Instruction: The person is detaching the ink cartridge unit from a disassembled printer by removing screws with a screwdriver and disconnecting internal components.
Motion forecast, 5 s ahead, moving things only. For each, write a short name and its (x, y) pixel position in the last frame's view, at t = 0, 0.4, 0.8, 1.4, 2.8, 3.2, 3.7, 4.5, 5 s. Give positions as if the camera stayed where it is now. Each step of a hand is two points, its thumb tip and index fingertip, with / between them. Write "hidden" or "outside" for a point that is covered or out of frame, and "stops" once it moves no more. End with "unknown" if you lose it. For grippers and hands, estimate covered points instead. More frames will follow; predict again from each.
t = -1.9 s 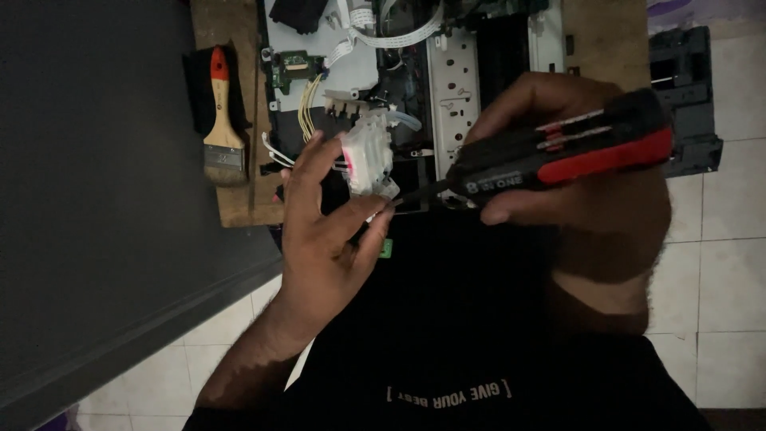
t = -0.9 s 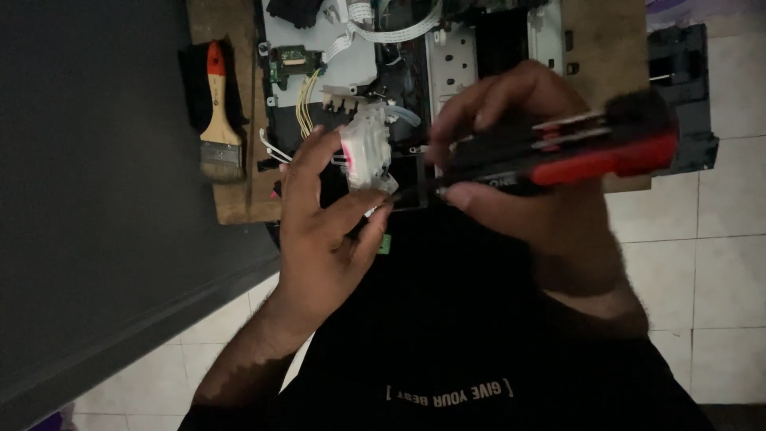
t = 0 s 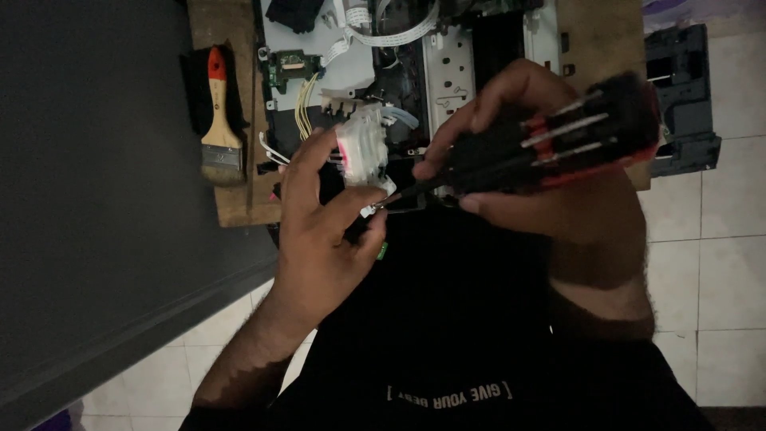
black and red multi-bit screwdriver: (539, 146) (536, 125) (526, 124) (550, 125) (569, 158) (617, 144) (599, 132) (595, 127) (582, 159)
translucent white ink cartridge unit: (364, 153) (361, 154) (363, 153) (361, 151) (364, 151) (358, 171) (357, 181) stops
small silver screw: (376, 207) (374, 206) (377, 202) (378, 200) (384, 199) hidden hidden hidden (287, 125)
left hand: (380, 205)/(381, 192) (371, 206)/(379, 190) (378, 202)/(378, 188) (379, 202)/(377, 188) (380, 200)/(384, 188) (366, 213)/(367, 201) (258, 155)/(255, 139) (288, 151)/(289, 133) (393, 206)/(386, 168)
right hand: (461, 204)/(483, 135) (461, 195)/(475, 126) (483, 170)/(474, 104) (480, 171)/(497, 134) (500, 201)/(524, 158) (574, 177)/(577, 136) (580, 158)/(574, 120) (603, 133)/(603, 105) (572, 192)/(564, 146)

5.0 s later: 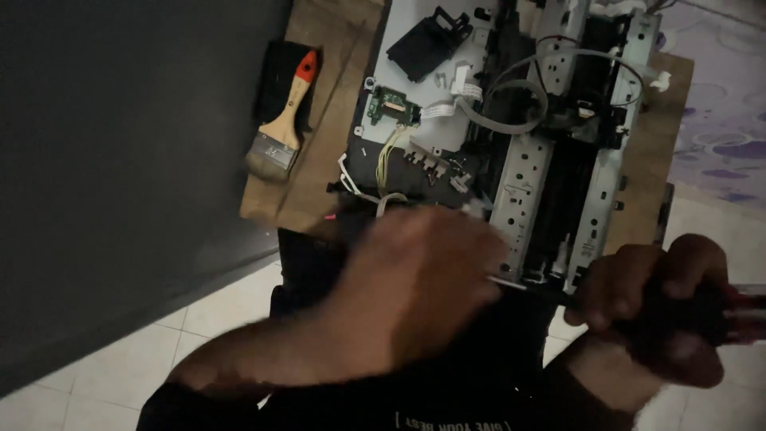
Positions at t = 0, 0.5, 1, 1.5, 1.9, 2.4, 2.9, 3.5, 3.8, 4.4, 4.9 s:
black and red multi-bit screwdriver: (687, 311) (738, 404) (698, 375) (636, 296) (607, 281) (604, 281) (601, 280) (603, 283) (605, 284) (618, 295) (651, 292)
translucent white ink cartridge unit: (474, 211) (446, 231) (456, 229) (444, 235) (436, 233) (431, 232) (427, 232) (424, 234) (423, 234) (420, 225) (426, 225)
left hand: (485, 279)/(494, 244) (509, 341)/(511, 327) (518, 317)/(508, 312) (462, 277)/(421, 183) (437, 273)/(424, 192) (435, 275)/(421, 201) (430, 278)/(417, 206) (428, 276)/(415, 205) (427, 277)/(413, 204) (422, 277)/(399, 198) (431, 273)/(414, 190)
right hand: (672, 335)/(668, 292) (699, 416)/(725, 368) (598, 380)/(653, 323) (555, 302)/(594, 262) (525, 287)/(564, 253) (522, 289)/(561, 251) (520, 286)/(560, 249) (550, 297)/(557, 255) (545, 298)/(578, 257) (537, 324)/(564, 259) (669, 302)/(623, 266)

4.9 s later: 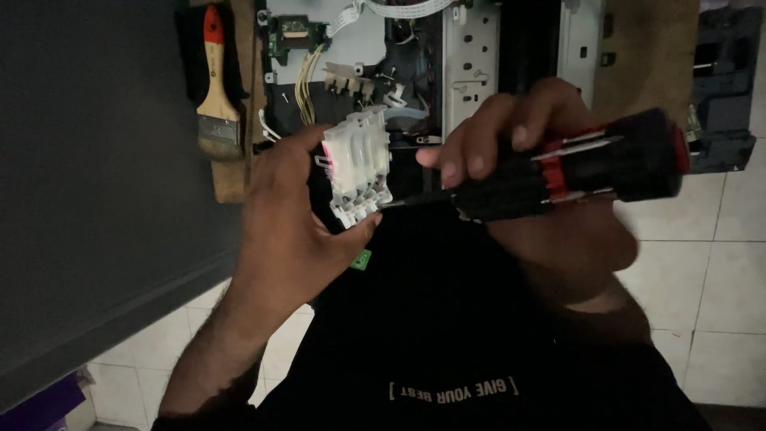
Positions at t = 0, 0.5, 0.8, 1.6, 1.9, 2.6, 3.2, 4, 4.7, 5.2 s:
black and red multi-bit screwdriver: (547, 176) (552, 167) (546, 134) (556, 160) (554, 157) (555, 162) (550, 141) (546, 136) (553, 131) (549, 121)
right hand: (558, 183)/(520, 150) (565, 212)/(580, 123) (547, 153)/(618, 65) (659, 174)/(644, 75) (713, 157)/(632, 84) (729, 142)/(633, 74) (712, 65)/(623, 34) (742, 195)/(646, 23) (672, 132)/(661, 20) (743, 106)/(652, 24)

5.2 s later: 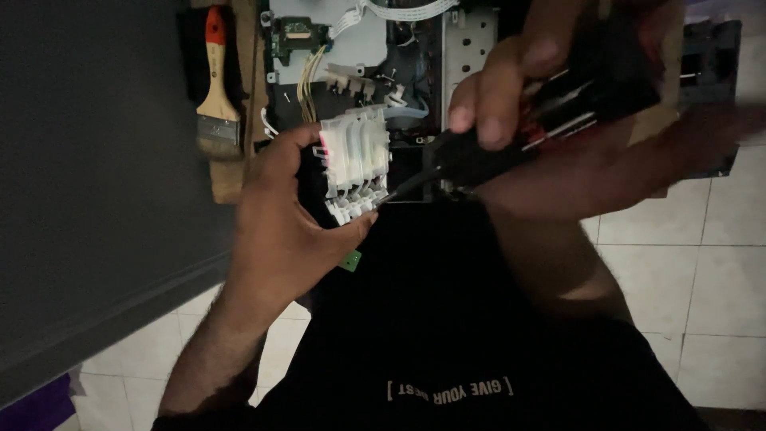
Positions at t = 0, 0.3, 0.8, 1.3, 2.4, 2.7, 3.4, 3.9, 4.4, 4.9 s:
black and red multi-bit screwdriver: (539, 117) (547, 124) (552, 123) (553, 139) (549, 127) (546, 131) (546, 117) (546, 109) (542, 112) (534, 121)
right hand: (716, 103)/(632, 25) (703, 84)/(600, 34) (663, 137)/(628, 23) (722, 160)/(624, 54) (685, 151)/(601, 47) (621, 178)/(637, 28) (631, 133)/(577, 20) (649, 120)/(541, 58) (651, 137)/(537, 51) (631, 136)/(512, 52)

